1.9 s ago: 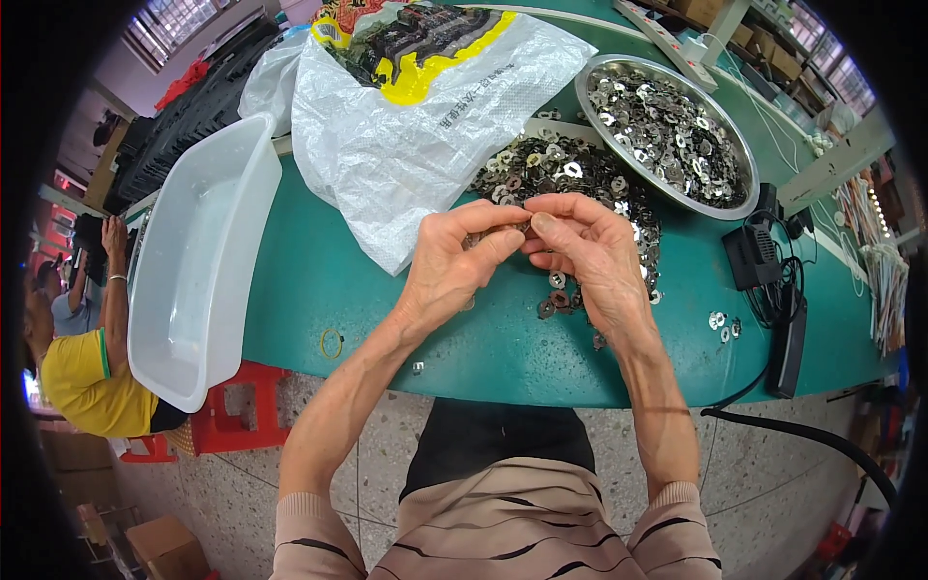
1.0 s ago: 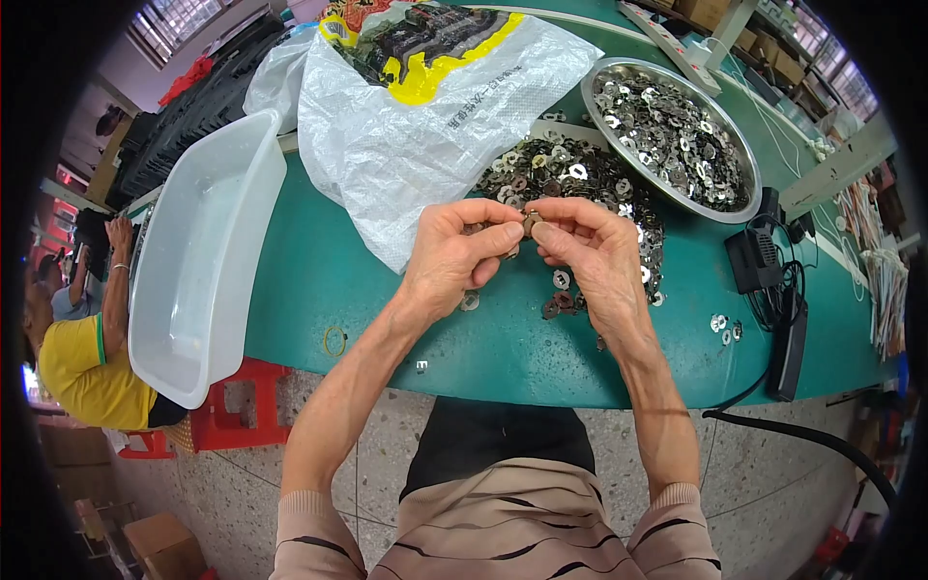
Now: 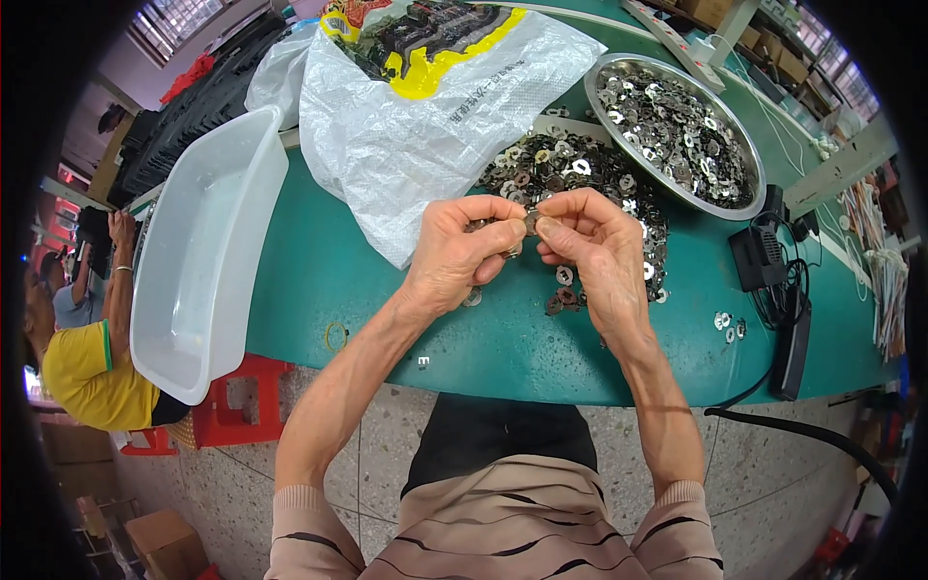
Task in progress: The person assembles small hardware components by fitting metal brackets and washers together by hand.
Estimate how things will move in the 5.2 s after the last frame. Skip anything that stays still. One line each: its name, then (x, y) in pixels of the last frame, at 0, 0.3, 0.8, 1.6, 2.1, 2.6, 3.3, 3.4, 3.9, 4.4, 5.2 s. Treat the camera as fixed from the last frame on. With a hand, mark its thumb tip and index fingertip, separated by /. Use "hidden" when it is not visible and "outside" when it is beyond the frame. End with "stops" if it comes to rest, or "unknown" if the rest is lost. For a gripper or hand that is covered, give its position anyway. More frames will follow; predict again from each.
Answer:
handful of metal washers: (502, 245) (488, 232) (488, 233) (487, 235) (496, 241) (485, 240) (494, 237) (493, 237) (492, 241) (496, 236) (501, 239)

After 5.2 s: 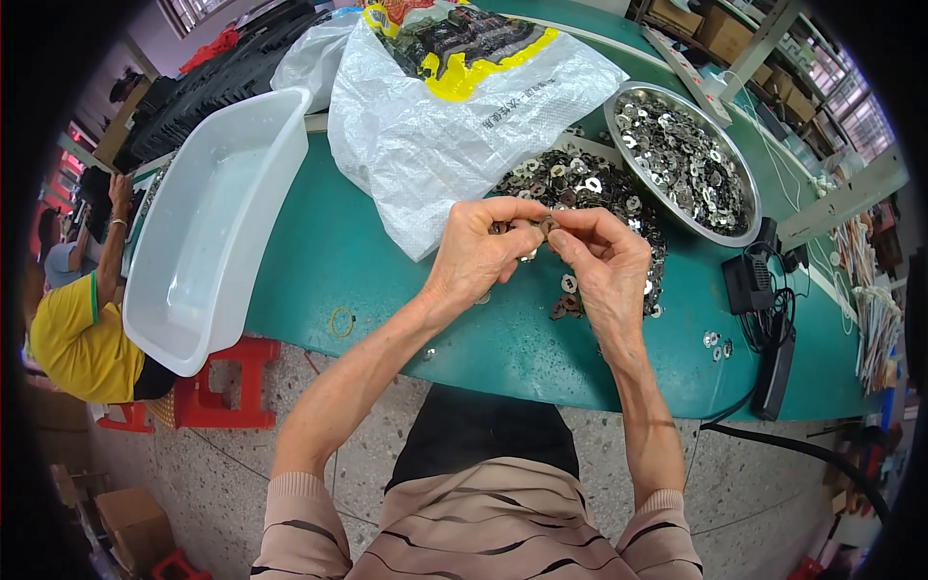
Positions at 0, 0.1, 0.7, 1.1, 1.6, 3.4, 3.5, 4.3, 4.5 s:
right hand: (558, 235)/(557, 218) (557, 236)/(553, 219) (551, 241)/(555, 221) (541, 243)/(549, 219) (553, 242)/(553, 214) (559, 241)/(558, 237) (559, 240)/(558, 236) (566, 225)/(560, 216) (566, 222)/(561, 215)

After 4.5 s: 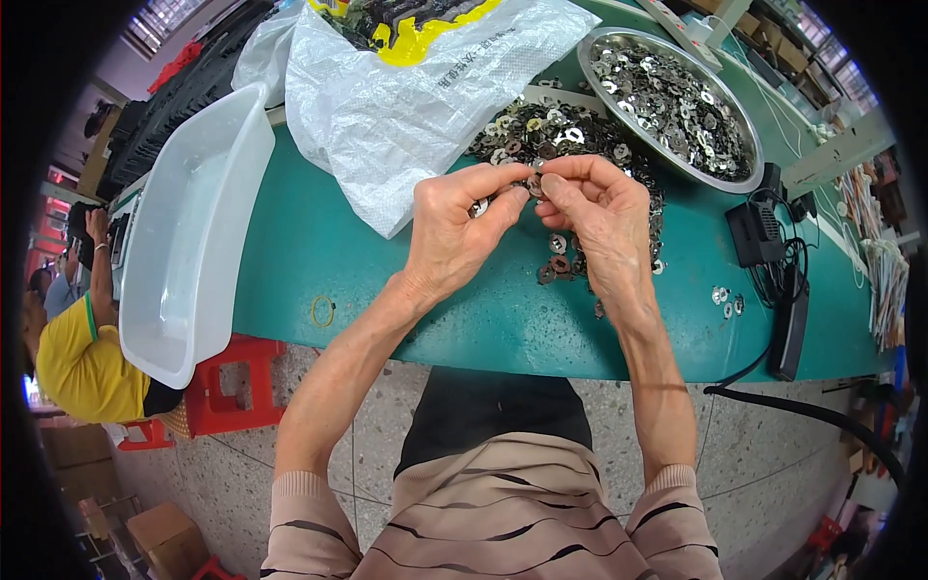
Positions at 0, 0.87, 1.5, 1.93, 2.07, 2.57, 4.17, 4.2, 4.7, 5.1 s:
left hand: (517, 197)/(525, 178) (505, 186)/(511, 177) (500, 187)/(506, 179) (506, 197)/(514, 190) (507, 198)/(515, 192) (508, 193)/(513, 183) (492, 243)/(506, 241) (491, 243)/(507, 242) (501, 247)/(505, 244) (502, 253)/(508, 247)
right hand: (546, 177)/(541, 171) (540, 182)/(537, 177) (534, 195)/(533, 180) (530, 203)/(535, 197) (531, 206)/(534, 200) (537, 202)/(537, 188) (528, 251)/(517, 238) (528, 252)/(517, 239) (532, 255)/(517, 247) (531, 260)/(515, 251)

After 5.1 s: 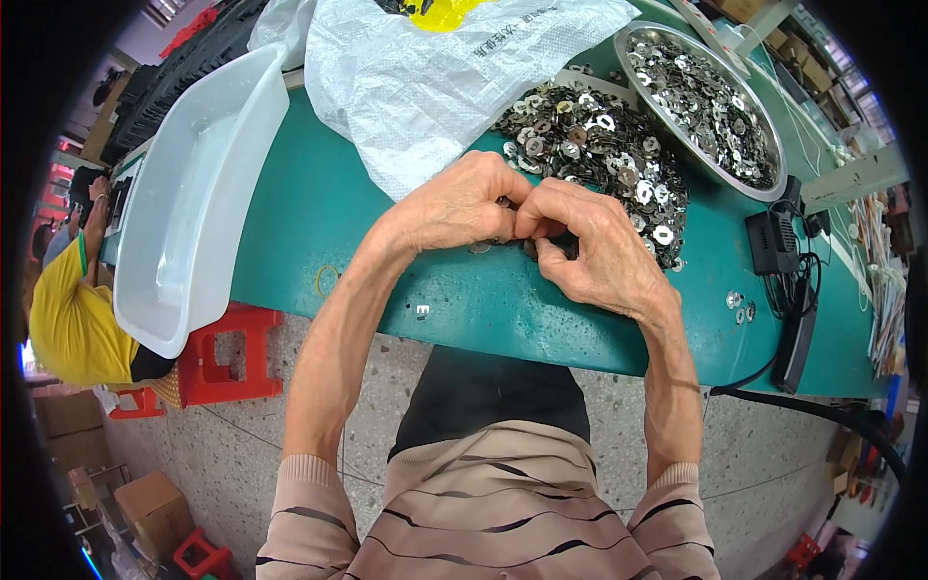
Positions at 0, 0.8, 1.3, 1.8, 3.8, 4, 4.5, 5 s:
handful of metal washers: hidden (501, 226) (504, 196) hidden hidden hidden hidden hidden
slotted silver washer: (480, 245) (480, 245) (480, 245) (480, 245) (480, 245) (480, 245) (478, 245) (475, 212)
left hand: (523, 234)/(529, 229) (524, 217)/(530, 218) (530, 179)/(531, 183) (671, 11)/(663, 24) outside outside (479, 269)/(482, 239) (469, 207)/(485, 195)
right hand: (553, 244)/(537, 233) (550, 319)/(539, 285) (538, 286)/(544, 276) (529, 292)/(539, 281) (541, 248)/(543, 235) (509, 229)/(508, 217) (554, 190)/(533, 182) (548, 205)/(532, 183)

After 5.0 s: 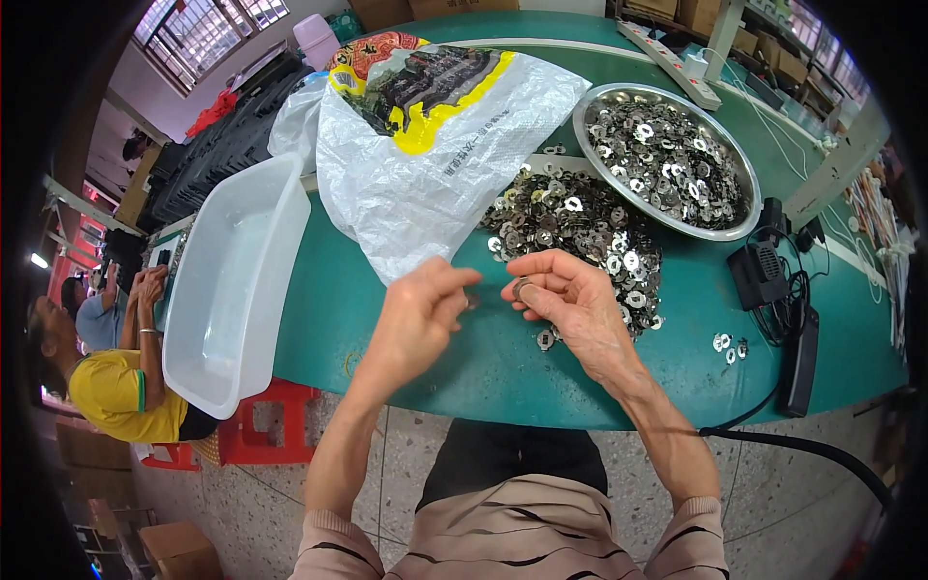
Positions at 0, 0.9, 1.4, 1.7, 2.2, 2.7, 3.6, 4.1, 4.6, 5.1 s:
slotted silver washer: (470, 303) (510, 279) (514, 285) (516, 288) (520, 294) (523, 287) (519, 291) (515, 289) (515, 290) (508, 292)
left hand: (463, 300)/(476, 288) (519, 286)/(534, 266) (527, 300)/(534, 276) (525, 296)/(534, 277) (511, 282)/(522, 273) (510, 283)/(519, 272) (511, 283)/(517, 268) (509, 285)/(515, 266) (508, 287)/(514, 265) (501, 281)/(510, 265)
right hand: (525, 293)/(511, 275) (537, 278)/(543, 259) (536, 270)/(529, 274) (540, 271)/(530, 275) (533, 279)/(529, 278) (535, 282)/(532, 278) (520, 298)/(522, 285) stops

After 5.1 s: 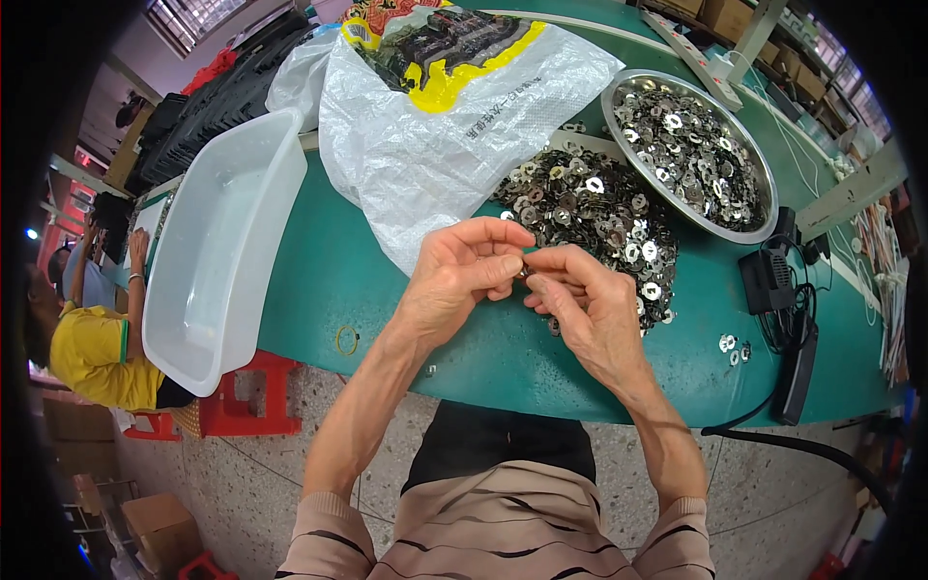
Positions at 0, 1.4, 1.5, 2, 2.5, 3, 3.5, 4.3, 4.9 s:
slotted silver washer: (522, 271) hidden hidden hidden (493, 269) (495, 277) (494, 284) (508, 283) (470, 294)
dull round metal washer: hidden (544, 276) (546, 278) (545, 269) (545, 261) (535, 260) (539, 269) (539, 264) hidden
left hand: (518, 259)/(526, 243) (536, 276)/(547, 261) (535, 277)/(547, 262) (533, 272)/(553, 258) (539, 274)/(539, 252) (533, 271)/(535, 248) (526, 267)/(538, 252) (513, 240)/(527, 249) (500, 231)/(523, 234)
right hand: (538, 281)/(533, 268) (549, 277)/(548, 257) (551, 278)/(549, 257) (555, 281)/(553, 251) (553, 274)/(558, 240) (550, 279)/(548, 252) (556, 275)/(553, 253) (551, 266)/(547, 252) (576, 300)/(576, 285)

